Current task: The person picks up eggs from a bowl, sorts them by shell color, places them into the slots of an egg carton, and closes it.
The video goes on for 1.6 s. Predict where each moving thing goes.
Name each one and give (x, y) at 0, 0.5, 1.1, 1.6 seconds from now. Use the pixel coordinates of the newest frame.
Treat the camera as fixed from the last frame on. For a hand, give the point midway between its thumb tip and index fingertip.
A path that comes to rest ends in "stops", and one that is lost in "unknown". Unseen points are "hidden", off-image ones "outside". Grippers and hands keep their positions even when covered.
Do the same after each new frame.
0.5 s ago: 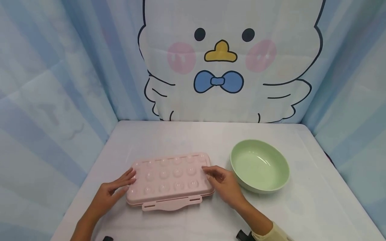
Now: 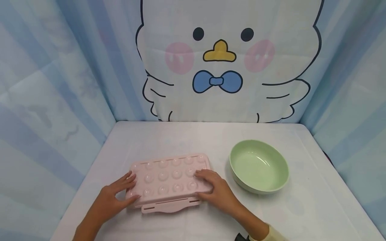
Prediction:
left hand: (141, 188) (155, 195) stops

